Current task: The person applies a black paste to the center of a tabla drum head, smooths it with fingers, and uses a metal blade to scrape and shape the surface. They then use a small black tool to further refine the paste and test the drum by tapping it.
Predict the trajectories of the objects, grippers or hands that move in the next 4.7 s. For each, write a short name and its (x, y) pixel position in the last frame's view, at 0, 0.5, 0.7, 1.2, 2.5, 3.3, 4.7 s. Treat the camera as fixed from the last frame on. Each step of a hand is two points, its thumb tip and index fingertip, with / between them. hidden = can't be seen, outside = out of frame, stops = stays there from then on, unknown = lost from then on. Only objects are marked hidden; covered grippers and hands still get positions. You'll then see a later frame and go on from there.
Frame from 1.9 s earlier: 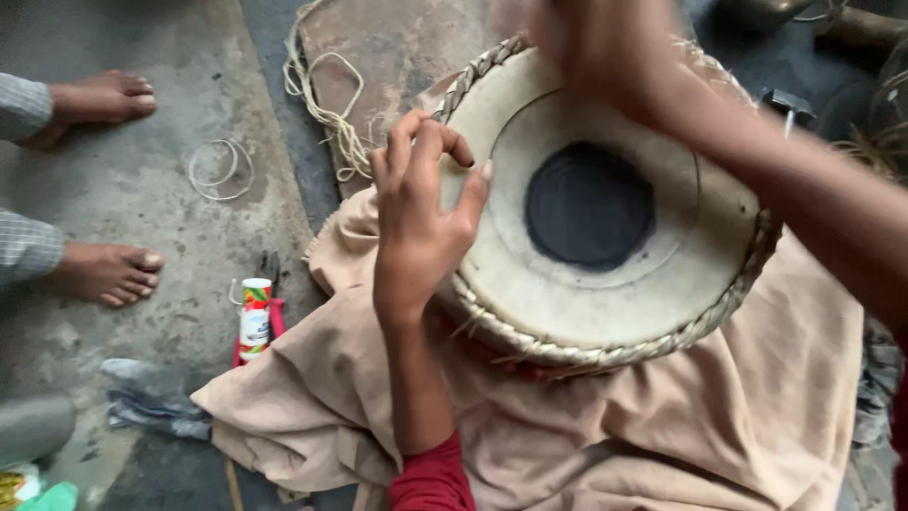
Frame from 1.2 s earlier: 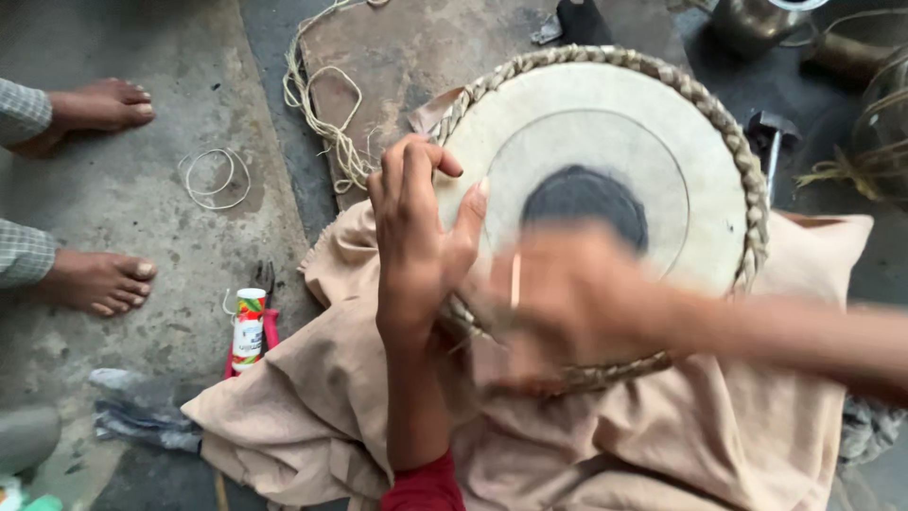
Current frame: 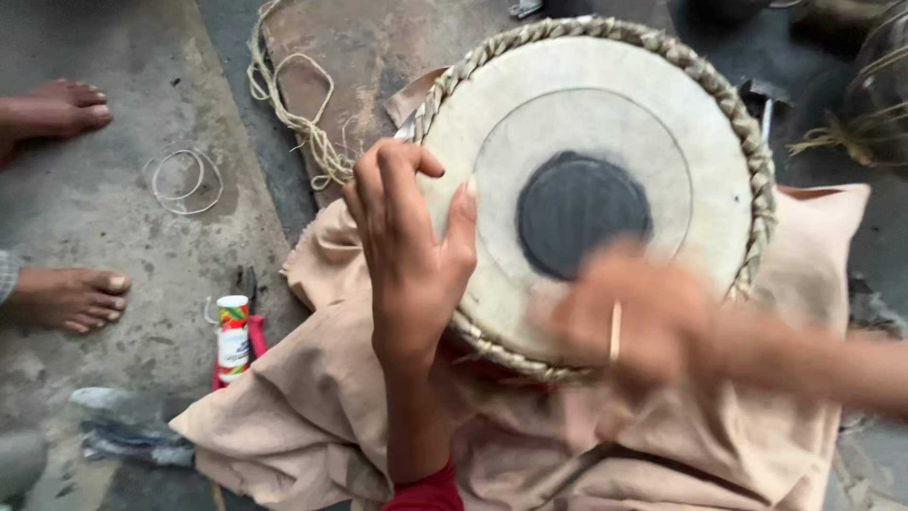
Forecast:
tabla drum with cream head and black center: (587, 203) (587, 204) (582, 201) (581, 202) (602, 160) (616, 151) (601, 158)
smooth black polishing stone: hidden (663, 34) hidden hidden (699, 75) (658, 131) (700, 35)
left hand: (469, 191)/(430, 165) (473, 187)/(440, 169) (470, 191)/(438, 170) (472, 189)/(437, 168) (603, 252)/(591, 202) (624, 256)/(602, 213) (629, 252)/(575, 235)
right hand: (573, 310)/(574, 300) (619, 52)/(626, 46) (578, 318)/(578, 302) (647, 42)/(657, 33) outside/(672, 13) (667, 70)/(664, 48) (618, 43)/(608, 49)

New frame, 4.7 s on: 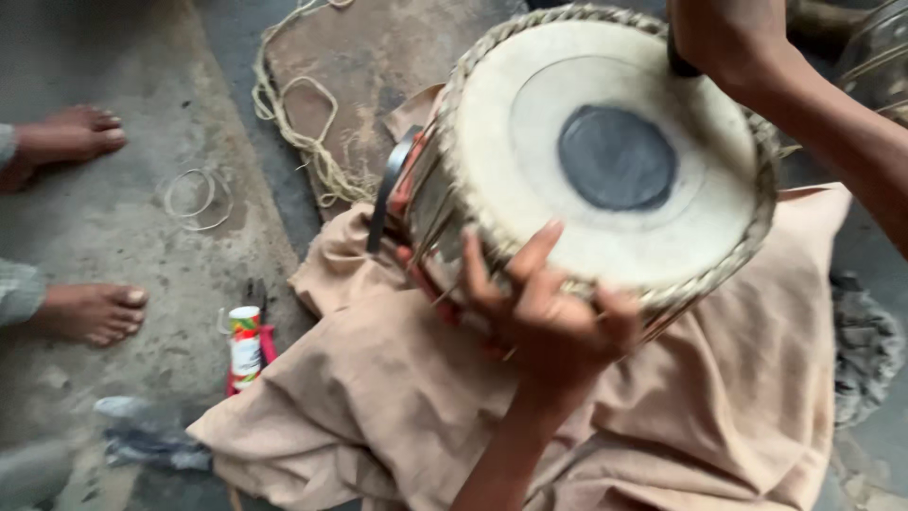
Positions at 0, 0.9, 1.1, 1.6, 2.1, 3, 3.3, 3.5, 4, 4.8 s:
tabla drum with cream head and black center: (593, 173) (579, 186) (582, 193) (555, 209) (536, 202) (555, 198) (561, 198) (564, 201) (592, 164) (593, 173)
smooth black polishing stone: (682, 57) hidden hidden (484, 319) (454, 225) (579, 346) (563, 324) (631, 169) (652, 161) (668, 152)
left hand: (622, 262)/(570, 247) (579, 298)/(523, 304) (571, 312)/(513, 322) (581, 308)/(498, 288) (490, 238)/(432, 218) (611, 368)/(587, 354) (536, 363)/(500, 340) (548, 309)/(495, 254) (610, 253)/(586, 222) (610, 283)/(581, 240)
right hand: (605, 66)/(597, 69) (519, 47)/(580, 60) (566, 34)/(603, 67) (860, 103)/(813, 63) (766, 84)/(717, 80) (612, 311)/(610, 255) (525, 307)/(530, 247) (615, 111)/(609, 116) (684, 28)/(647, 32) (661, 82)/(658, 76)

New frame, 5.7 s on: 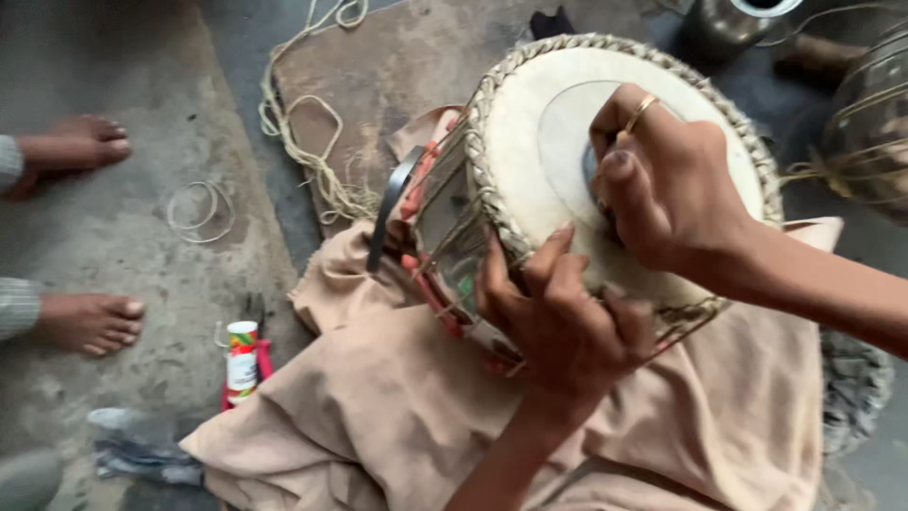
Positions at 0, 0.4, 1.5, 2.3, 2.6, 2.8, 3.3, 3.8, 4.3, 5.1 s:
tabla drum with cream head and black center: (599, 199) (604, 203) (598, 207) (590, 213) (588, 203) (589, 192) (581, 208) (575, 226) (559, 229) (527, 229)
left hand: (604, 299)/(571, 273) (634, 280)/(599, 278) (609, 303)/(577, 307) (600, 306)/(554, 313) (600, 304)/(554, 305) (598, 284)/(550, 286) (553, 350)/(502, 349) (553, 308)/(460, 277) (501, 273)/(504, 281) (480, 199)/(469, 189)
right hand: (629, 117)/(630, 112) (681, 48)/(672, 60) (577, 86)/(572, 75) unknown

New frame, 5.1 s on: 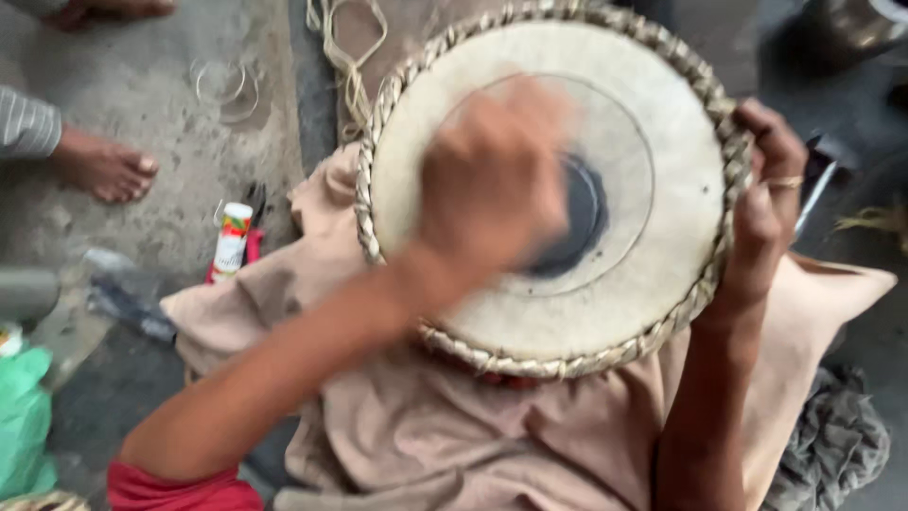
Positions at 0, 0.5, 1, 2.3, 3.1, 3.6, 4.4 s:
tabla drum with cream head and black center: (553, 192) (525, 187) (510, 177) (539, 189) (571, 210) (563, 207) (545, 191)
left hand: (510, 140)/(502, 126) (478, 108)/(468, 80) (443, 82)/(427, 45) (433, 62)/(437, 44) (516, 388)/(512, 416) (548, 123)/(544, 130) (537, 167)/(545, 179)
right hand: (762, 188)/(758, 109) (679, 190)/(697, 88) (674, 167)/(687, 81) (706, 214)/(728, 125) (751, 255)/(772, 177) (741, 245)/(769, 166) (717, 223)/(733, 142)

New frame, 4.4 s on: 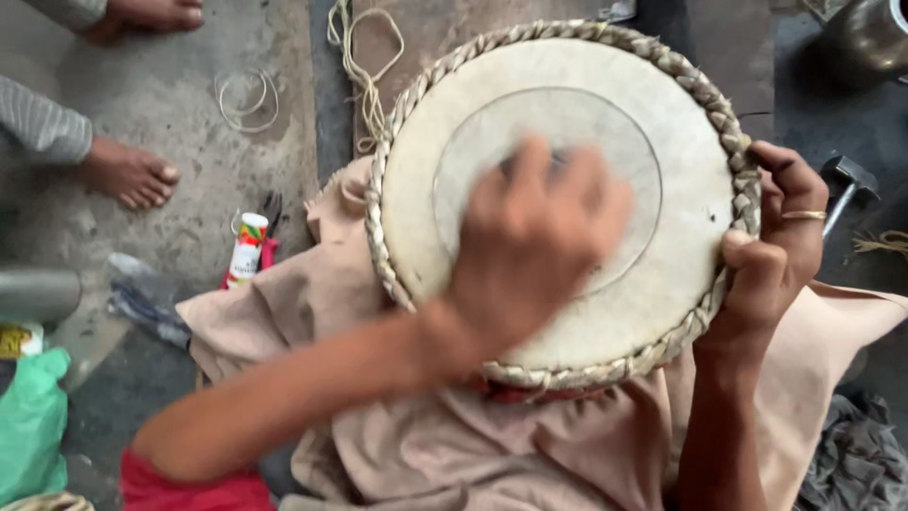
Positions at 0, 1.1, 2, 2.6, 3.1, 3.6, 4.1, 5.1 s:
tabla drum with cream head and black center: (562, 207) (552, 212) (553, 209) (541, 203) (551, 209) (545, 207) (543, 207) (549, 216)
left hand: (554, 183)/(562, 196) (595, 208)/(596, 181) (507, 12)/(514, 20) (652, 123)/(654, 138) outside/(511, 21) (485, 130)/(493, 147) (501, 157)/(506, 170) (537, 185)/(546, 198)
right hand: (739, 245)/(757, 162) (731, 252)/(748, 168) (734, 211)/(750, 123) (733, 215)/(747, 137) (738, 215)/(756, 135) (732, 219)/(748, 142) (721, 222)/(743, 131) (735, 239)/(753, 159)

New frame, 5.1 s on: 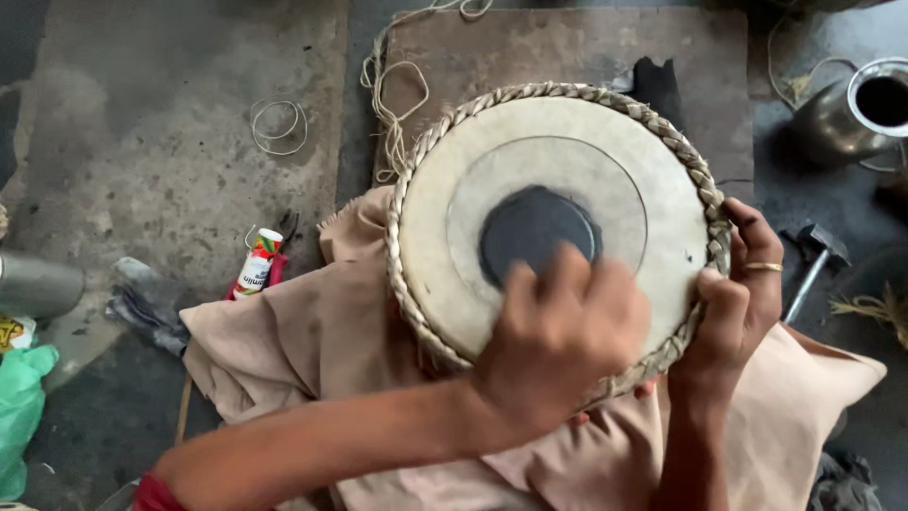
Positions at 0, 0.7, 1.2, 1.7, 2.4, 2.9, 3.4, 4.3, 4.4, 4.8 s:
tabla drum with cream head and black center: (556, 250) (575, 260) (582, 267) (573, 272) (589, 274) (594, 279) (600, 284) (612, 276) (609, 283) (609, 283)
left hand: (547, 222)/(555, 234) (635, 327)/(636, 339) (612, 139)/(610, 147) (612, 124)/(607, 131) (582, 282)/(559, 246) (515, 216)/(490, 133) (506, 190)/(480, 144) (503, 200)/(481, 173) (506, 200)/(486, 175) (504, 197)/(492, 177)
right hand: (721, 282)/(736, 215) (714, 358)/(766, 312) (698, 366)/(741, 327) (706, 358)/(752, 328) (642, 336)/(667, 276) (598, 228)/(606, 173) (516, 204)/(515, 183) (480, 380)/(475, 352) (514, 294)/(512, 259) (510, 298)/(522, 220)

